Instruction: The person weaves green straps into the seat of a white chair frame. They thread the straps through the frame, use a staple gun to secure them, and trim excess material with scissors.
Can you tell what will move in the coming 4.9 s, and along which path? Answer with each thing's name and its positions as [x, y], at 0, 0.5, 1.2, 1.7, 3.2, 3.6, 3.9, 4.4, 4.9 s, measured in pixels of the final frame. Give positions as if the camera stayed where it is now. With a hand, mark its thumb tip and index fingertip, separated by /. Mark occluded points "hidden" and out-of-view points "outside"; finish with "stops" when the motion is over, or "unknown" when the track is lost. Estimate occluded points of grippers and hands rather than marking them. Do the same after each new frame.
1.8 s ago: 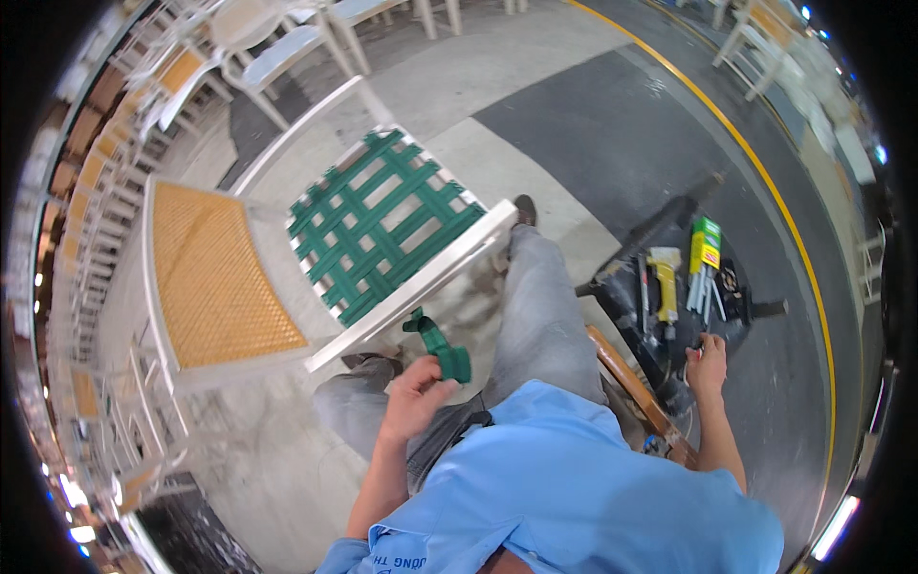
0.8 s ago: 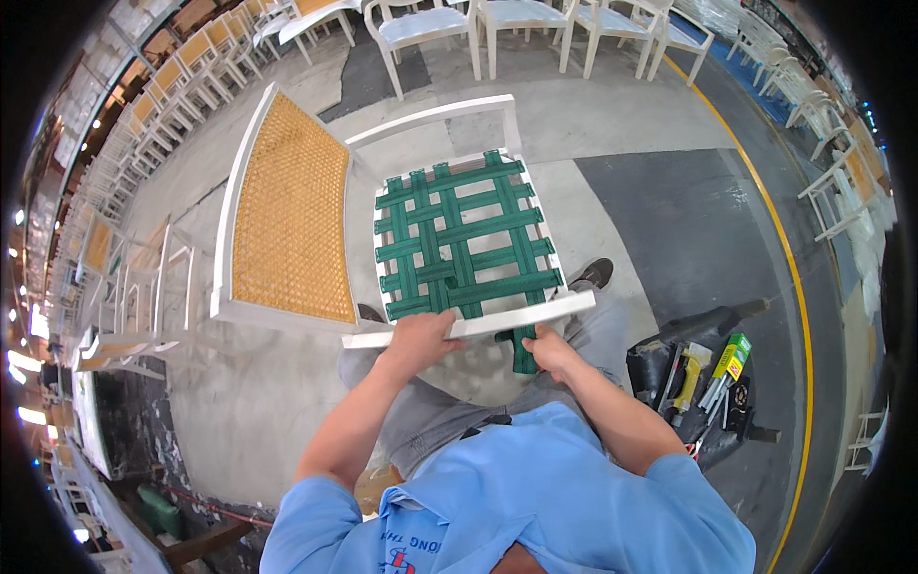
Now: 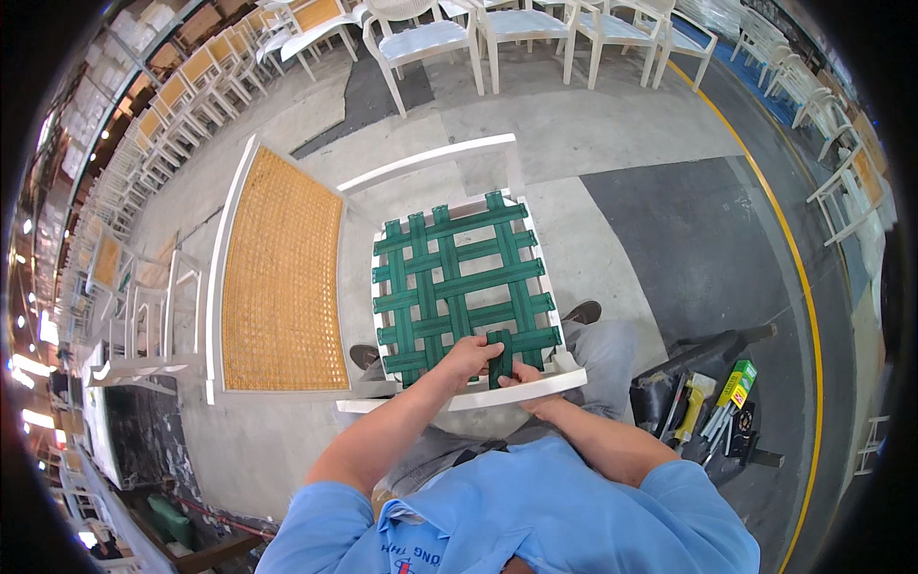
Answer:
green webbing strap: [499, 359] [499, 357] [510, 340] [496, 312] [488, 293] stops
left hand: [502, 343]/[502, 352] [489, 326]/[494, 328] [494, 335]/[494, 335] [488, 272]/[493, 267] [474, 226]/[477, 232] [476, 228]/[472, 225] [465, 216]/[463, 212] [481, 225]/[471, 207] [477, 226]/[468, 207]
right hand: [497, 381]/[495, 372] [518, 425]/[505, 420] [485, 302]/[486, 303] [491, 243]/[489, 239] [486, 225]/[485, 219] [483, 224]/[482, 220] [476, 209]/[475, 209] [473, 202]/[476, 202] [510, 202]/[510, 199]

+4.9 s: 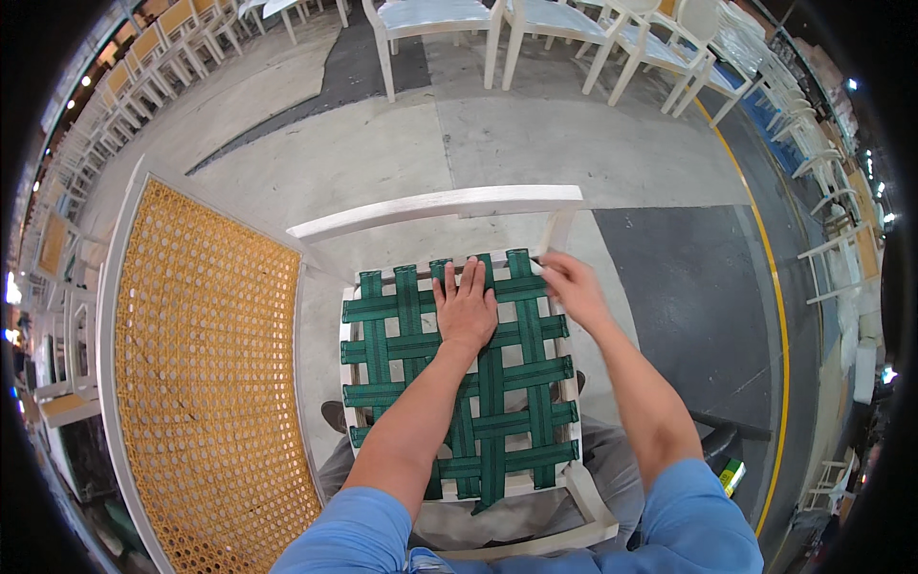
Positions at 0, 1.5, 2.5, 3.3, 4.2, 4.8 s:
yellow pneumatic staple gun: hidden [609, 331] [505, 275] [495, 275] [724, 442] [686, 508]
right hand: [544, 273]/[541, 265] [596, 329]/[599, 317] [486, 249]/[493, 258] [478, 253]/[488, 265] [712, 431]/[713, 419] [700, 486]/[692, 484]

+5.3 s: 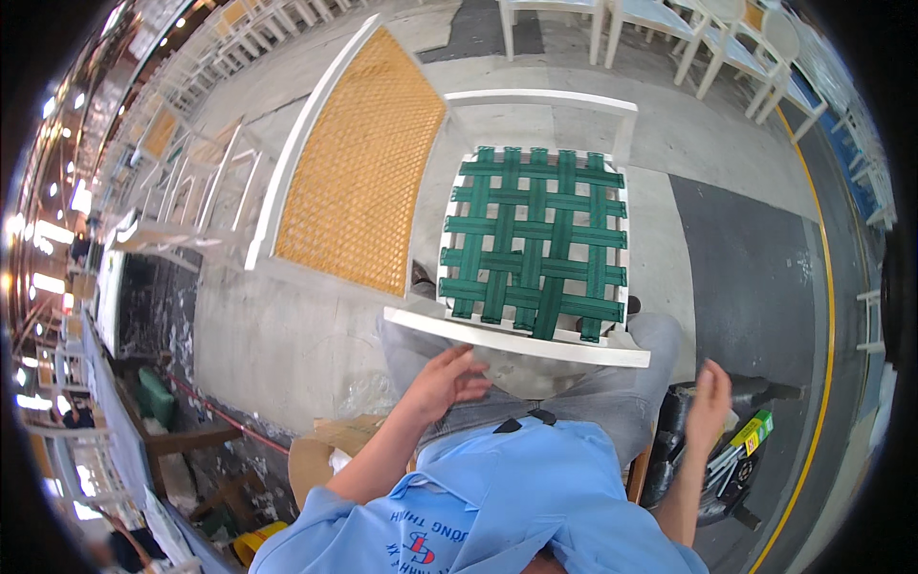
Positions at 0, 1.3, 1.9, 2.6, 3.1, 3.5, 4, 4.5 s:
white armchair with cane back and green webbed seat: [534, 238] [549, 237] [545, 238] [545, 238] [545, 229] [547, 230] [551, 231] [554, 228]
green webbing strap: [558, 251] [555, 276] [558, 302] [568, 294] [569, 275] [566, 271] [564, 276] [557, 286]
left hand: [473, 357]/[478, 352] [548, 318]/[530, 312] [557, 371]/[557, 379] [544, 406]/[536, 410] [561, 325]/[568, 341] [563, 322]/[569, 333] [553, 323]/[562, 336] [533, 342]/[548, 347]
right hand: [708, 378]/[711, 368] [639, 324]/[634, 323] [637, 352]/[646, 342] [549, 351]/[551, 342] [547, 353]/[548, 345] [572, 340]/[566, 339] [580, 332]/[564, 328] [577, 312]/[559, 311]

